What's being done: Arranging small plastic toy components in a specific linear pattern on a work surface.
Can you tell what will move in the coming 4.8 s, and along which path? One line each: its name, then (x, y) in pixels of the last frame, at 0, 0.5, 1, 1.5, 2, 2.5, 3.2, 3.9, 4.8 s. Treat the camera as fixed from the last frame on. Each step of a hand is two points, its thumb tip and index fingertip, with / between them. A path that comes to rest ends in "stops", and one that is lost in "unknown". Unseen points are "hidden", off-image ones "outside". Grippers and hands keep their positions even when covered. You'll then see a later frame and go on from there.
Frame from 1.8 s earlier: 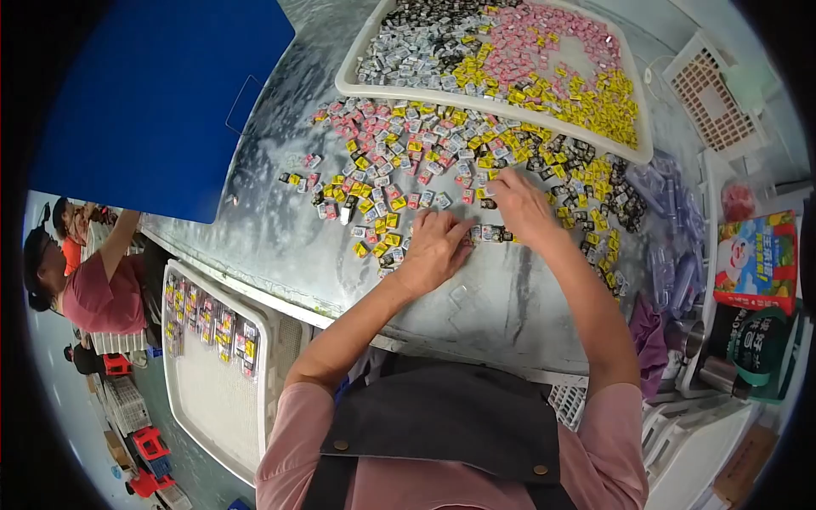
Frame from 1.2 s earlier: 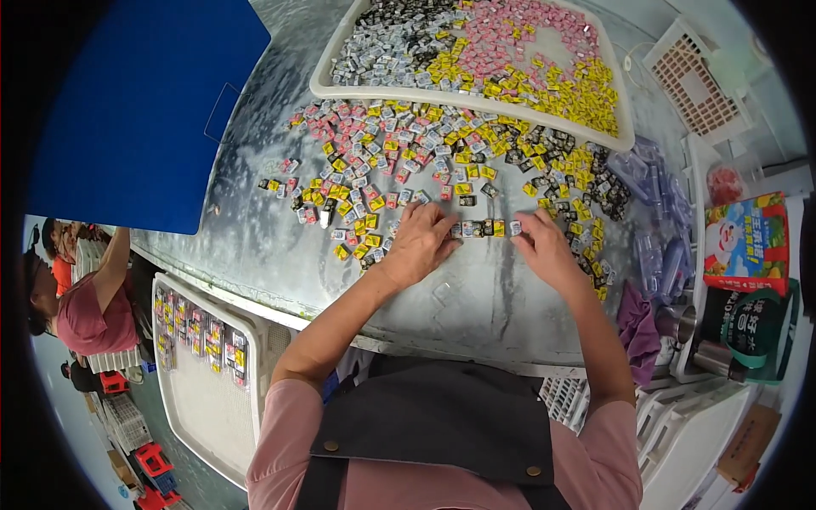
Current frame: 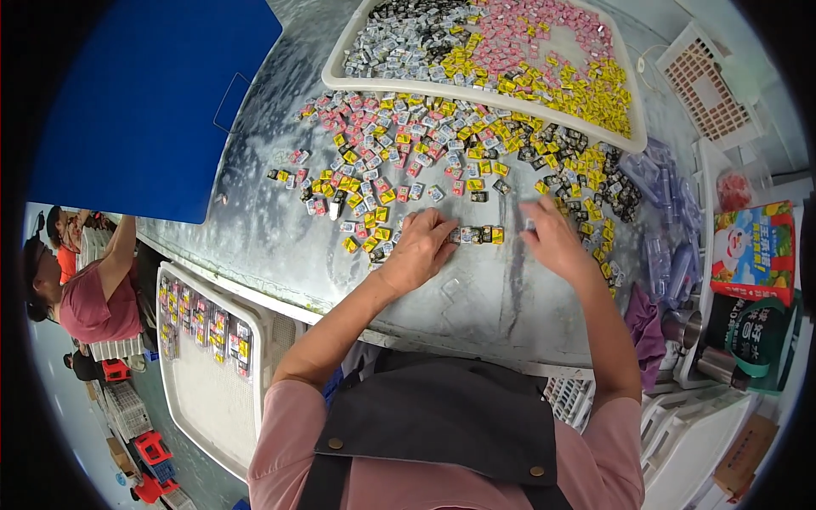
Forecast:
clear plastic blister tray: (456, 298) (456, 298) (456, 298) (456, 298) (456, 298) (456, 298) (471, 283) (475, 291) (475, 291)
left hand: (450, 250)/(456, 224) (449, 250)/(456, 223) (451, 249)/(455, 224) (430, 248)/(428, 221) (380, 202)/(381, 188) (442, 247)/(440, 219) (459, 285)/(465, 262) (442, 254)/(433, 230) (454, 244)/(458, 225)
right hand: (522, 238)/(518, 210) (523, 229)/(516, 211) (509, 244)/(504, 220) (496, 198)/(490, 179) (457, 171)/(461, 161) (491, 184)/(496, 176) (505, 300)/(517, 275) (517, 246)/(518, 228) (500, 243)/(494, 226)

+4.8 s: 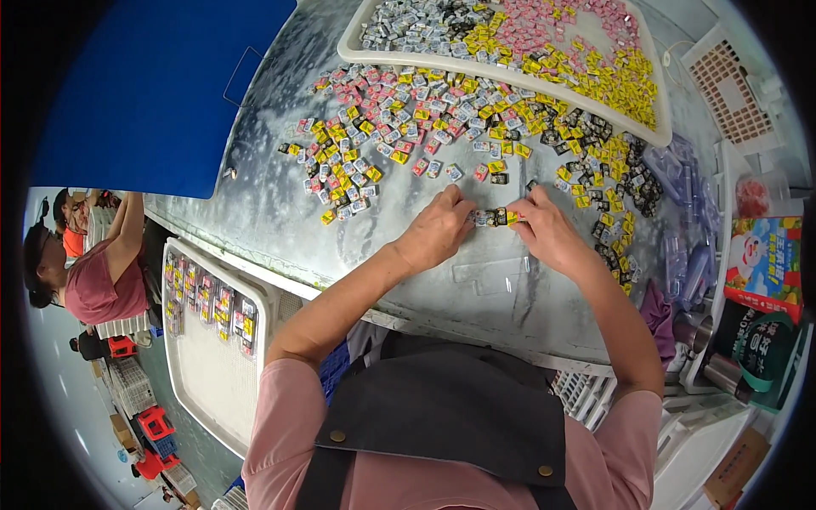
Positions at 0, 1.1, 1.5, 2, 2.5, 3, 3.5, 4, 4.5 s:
row of small colourful wrapped blocks: (493, 218) (492, 227) (492, 272) (489, 271) (484, 261) (489, 253) stops
trio of pink, black and yellow blocks: (498, 177) (498, 177) (498, 177) (498, 177) (498, 177) (498, 177) (493, 177) (488, 198) (490, 197)
left hand: (470, 227)/(475, 207) (474, 238)/(479, 216) (477, 282)/(481, 260) (453, 286)/(460, 269) (456, 276)/(461, 253) (482, 284)/(486, 239) (479, 186)/(483, 168) (474, 204)/(475, 184) (470, 226)/(470, 210)
right hand: (517, 228)/(512, 210) (511, 238)/(507, 219) (510, 281)/(506, 263) (525, 282)/(521, 267) (498, 309)/(508, 262) (484, 286)/(500, 244) (502, 187)/(494, 164) (498, 210)/(489, 186) (497, 204)/(501, 194)

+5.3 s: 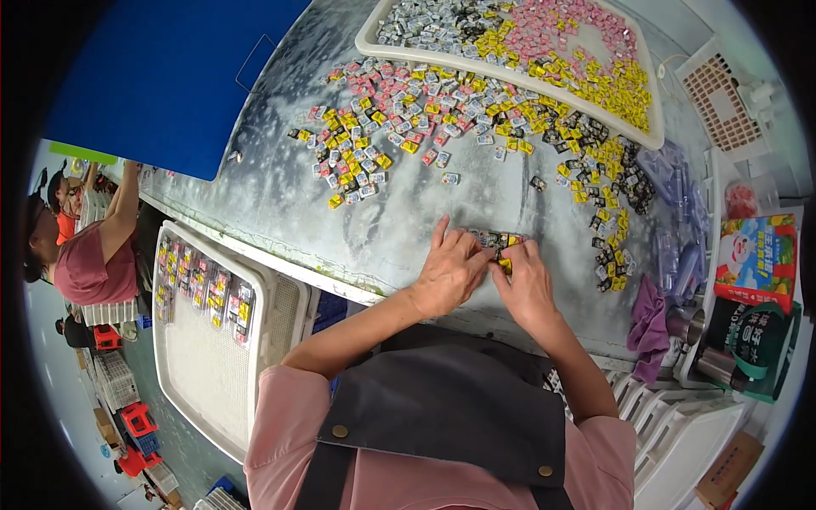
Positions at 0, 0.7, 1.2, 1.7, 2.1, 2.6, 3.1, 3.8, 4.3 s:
row of small colourful wrapped blocks: (492, 238) (492, 238) (492, 238) (492, 238) (492, 238) (489, 242) (401, 224) (298, 203) hidden
clear plastic blister tray: (491, 246) (491, 246) (491, 246) (491, 246) (491, 246) (491, 250) (402, 230) (299, 199) hidden
trio of pink, black and yellow blocks: (498, 261) (495, 257) (492, 267) (491, 268) (487, 269) (494, 262) (407, 240) (303, 194) hidden
left hand: (483, 269)/(492, 252) (484, 268)/(492, 247) (482, 274)/(492, 256) (479, 274)/(488, 255) (476, 295)/(486, 252) (485, 290)/(491, 245) (416, 258)/(403, 215) (324, 208)/(292, 198) (344, 202)/(328, 173)
right hand: (498, 265)/(508, 251) (497, 265)/(506, 252) (499, 270)/(501, 257) (501, 271)/(502, 266) (481, 297)/(495, 252) (496, 287)/(516, 240) (508, 258)/(513, 230) stops

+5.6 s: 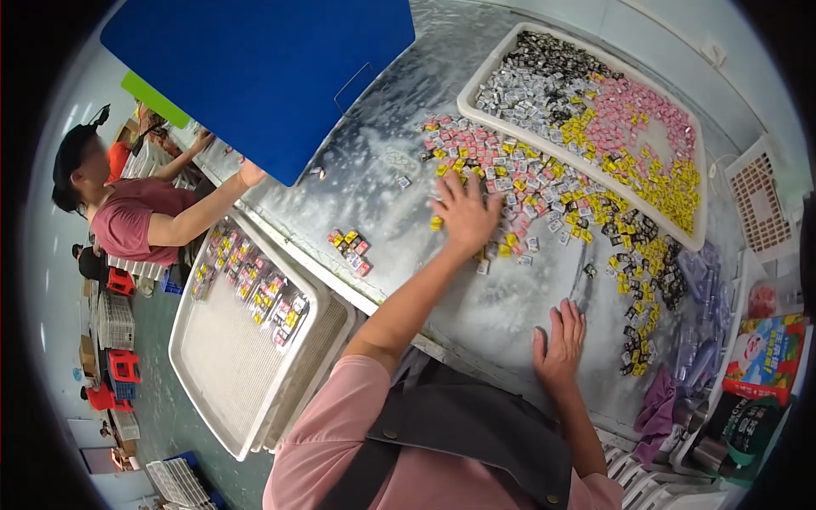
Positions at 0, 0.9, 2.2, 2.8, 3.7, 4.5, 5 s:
clear plastic blister tray: hidden hidden hidden (551, 344) (514, 349) (527, 348) (534, 339)
left hand: (497, 197)/(469, 174) (511, 265)/(503, 237) (506, 268)/(501, 244) (511, 285)/(509, 260) (508, 288)/(522, 271) (514, 341)/(521, 321) (516, 348)/(510, 333)
right hand: (541, 334)/(555, 311) (611, 319)/(633, 304) (690, 312)/(705, 320) (566, 344)/(564, 335) (606, 332)/(629, 312) (561, 324)/(571, 310) (547, 345)/(556, 329)

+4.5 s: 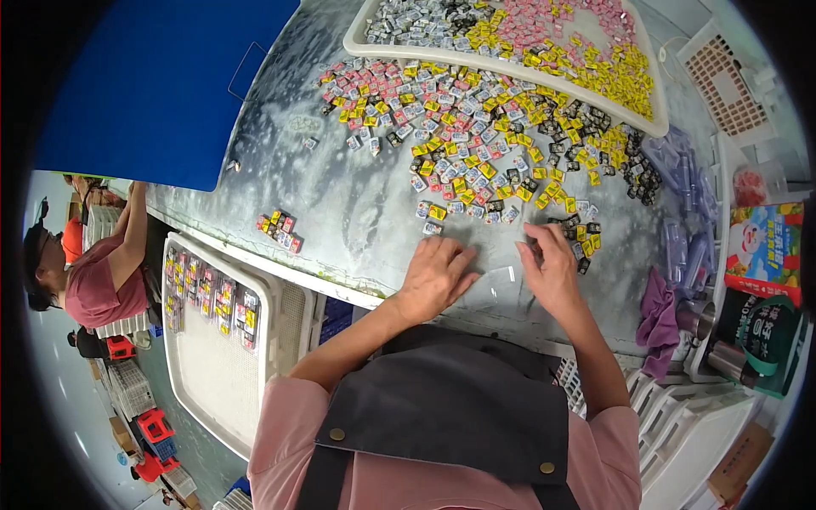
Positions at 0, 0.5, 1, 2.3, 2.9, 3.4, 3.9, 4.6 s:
clear plastic blister tray: (488, 282) (492, 270) (501, 268) stops
left hand: (473, 276)/(474, 253) (478, 283)/(468, 268) (453, 257)/(444, 237) (506, 198)/(507, 180) (487, 195)/(483, 184) (485, 180)/(491, 155) (484, 192)/(497, 172) (484, 196)/(492, 174)
right hand: (522, 245)/(529, 227) (513, 272)/(518, 252) (529, 247)/(533, 229) (520, 200)/(525, 176) (506, 199)/(519, 182) (519, 202)/(518, 180) (512, 198)/(517, 181) (535, 188)/(532, 177)

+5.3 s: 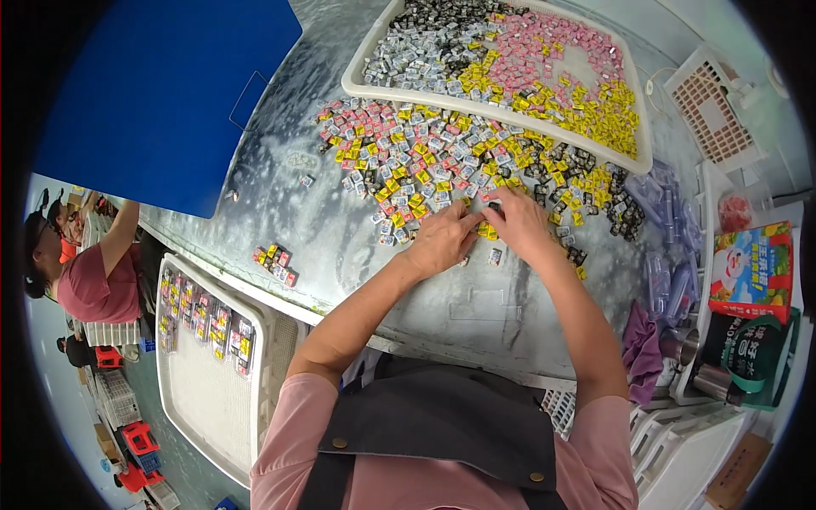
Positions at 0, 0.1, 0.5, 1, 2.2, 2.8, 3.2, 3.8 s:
left hand: (471, 238)/(480, 218) (472, 237)/(482, 218) (475, 241)/(481, 217) (484, 243)/(488, 220) (488, 237)/(494, 212) (488, 251)/(492, 223) (421, 240)/(422, 227) (441, 220)/(438, 216)
right hand: (489, 210)/(496, 200) (489, 206)/(496, 197) (522, 230)/(527, 223) (505, 212)/(501, 203) (515, 239)/(516, 222) (513, 249)/(514, 225) (547, 261)/(556, 245) (515, 270)/(524, 261)

